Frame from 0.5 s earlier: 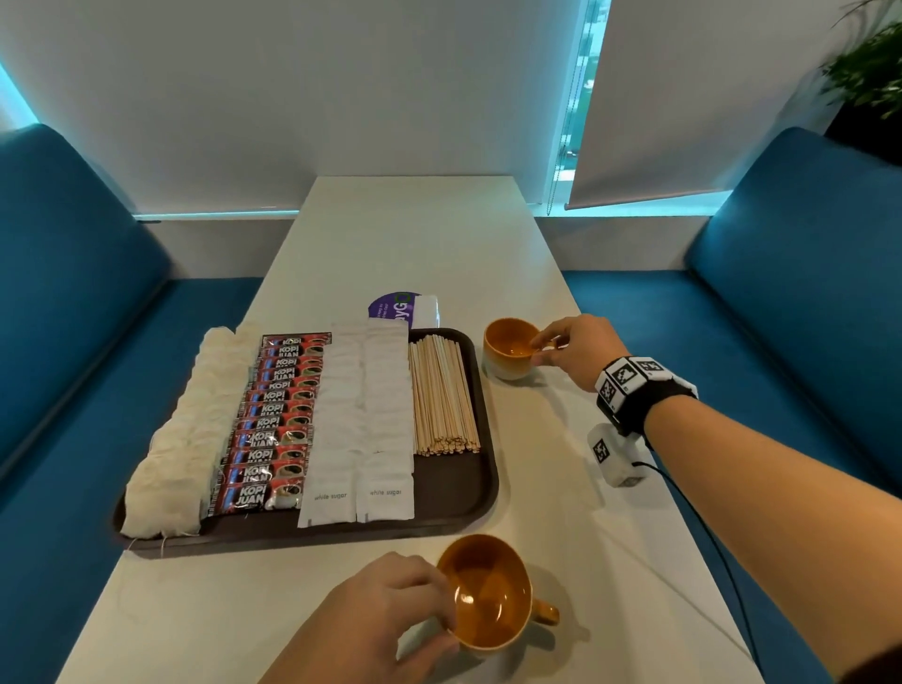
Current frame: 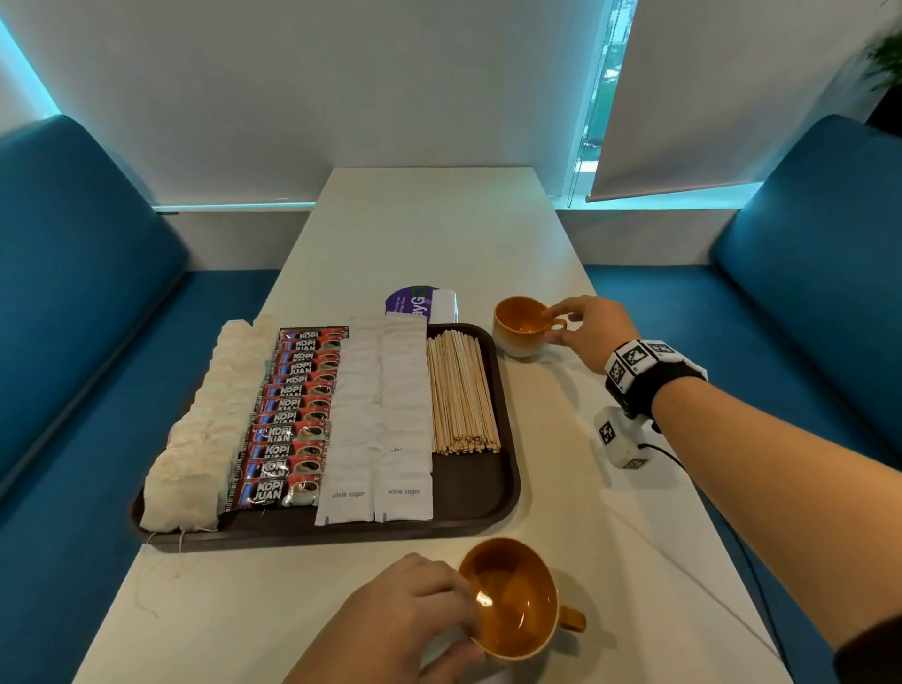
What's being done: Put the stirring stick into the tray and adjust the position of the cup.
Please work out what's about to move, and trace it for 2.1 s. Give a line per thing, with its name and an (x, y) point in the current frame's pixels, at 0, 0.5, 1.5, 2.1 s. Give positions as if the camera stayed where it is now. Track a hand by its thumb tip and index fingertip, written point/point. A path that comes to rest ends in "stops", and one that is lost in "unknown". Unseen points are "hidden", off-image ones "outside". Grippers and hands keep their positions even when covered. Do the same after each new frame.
orange cup with handle: (509, 599) (507, 615) (583, 464) (536, 373)
left hand: (486, 652)/(499, 606) (360, 550)/(359, 518) (289, 528)/(308, 517) (289, 524)/(311, 515)
right hand: (547, 332)/(543, 316) (536, 560)/(550, 462) (577, 498)/(608, 425) (535, 393)/(552, 342)

